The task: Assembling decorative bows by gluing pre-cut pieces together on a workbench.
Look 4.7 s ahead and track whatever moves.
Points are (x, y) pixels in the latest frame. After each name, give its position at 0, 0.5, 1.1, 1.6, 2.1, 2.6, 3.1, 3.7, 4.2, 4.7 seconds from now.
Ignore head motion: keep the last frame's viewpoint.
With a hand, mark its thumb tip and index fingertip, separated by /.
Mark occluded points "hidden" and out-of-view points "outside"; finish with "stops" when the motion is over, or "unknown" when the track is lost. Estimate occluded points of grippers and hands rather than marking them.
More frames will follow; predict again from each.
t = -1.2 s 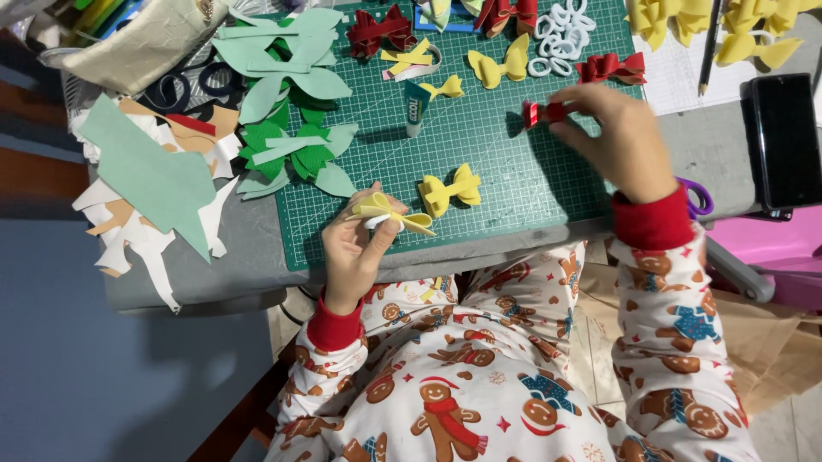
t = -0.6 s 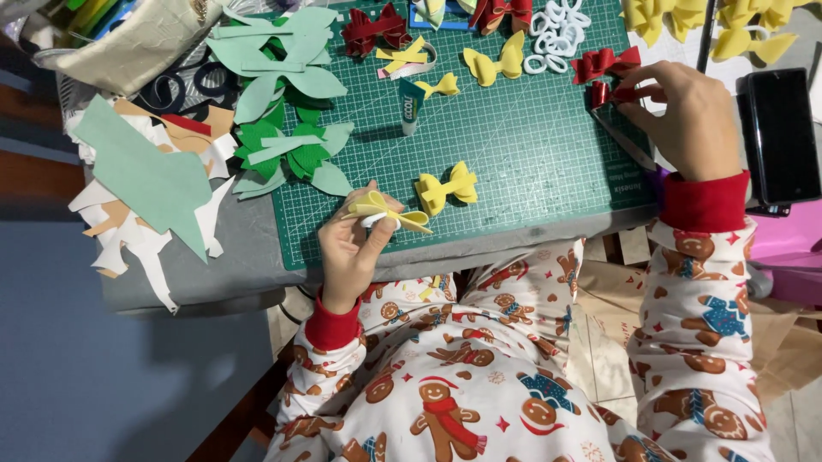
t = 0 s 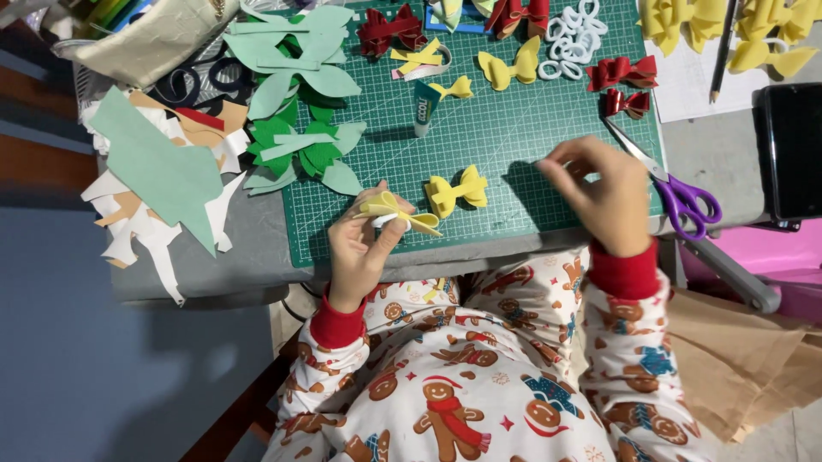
large shiny red layered bow: (390, 31) (390, 31) (390, 31) (393, 31) (403, 16) (439, 10) (497, 123) (489, 137) stops
shiny red strip: hidden hidden hidden hidden hidden (442, 7) (501, 143) (491, 164) (523, 128) (496, 129)
right hand: (545, 164)/(558, 158) (520, 171)/(530, 166) (474, 61)/(482, 32) (424, 40)/(418, 6) (431, 24)/(438, 0) (476, 24)/(483, 1) (521, 137)/(530, 84) (499, 153)/(502, 113) (551, 109)/(558, 103) (518, 119)/(532, 99)

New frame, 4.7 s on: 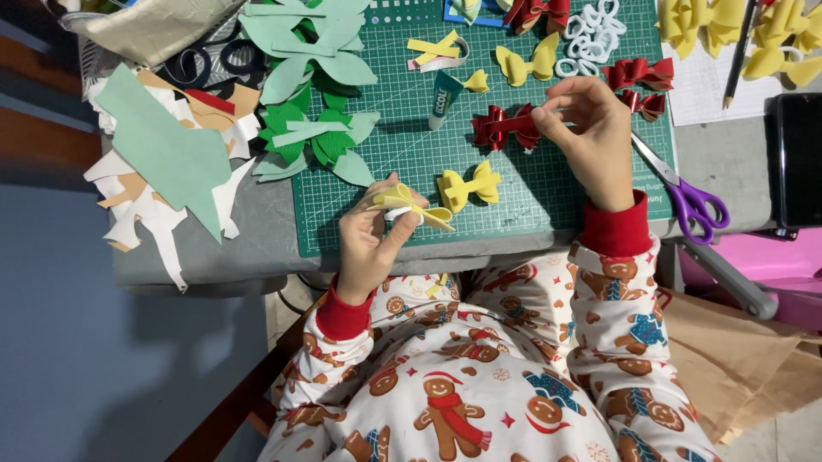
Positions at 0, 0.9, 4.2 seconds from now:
right hand: (537, 114)/(553, 94) (593, 141)/(579, 150) outside

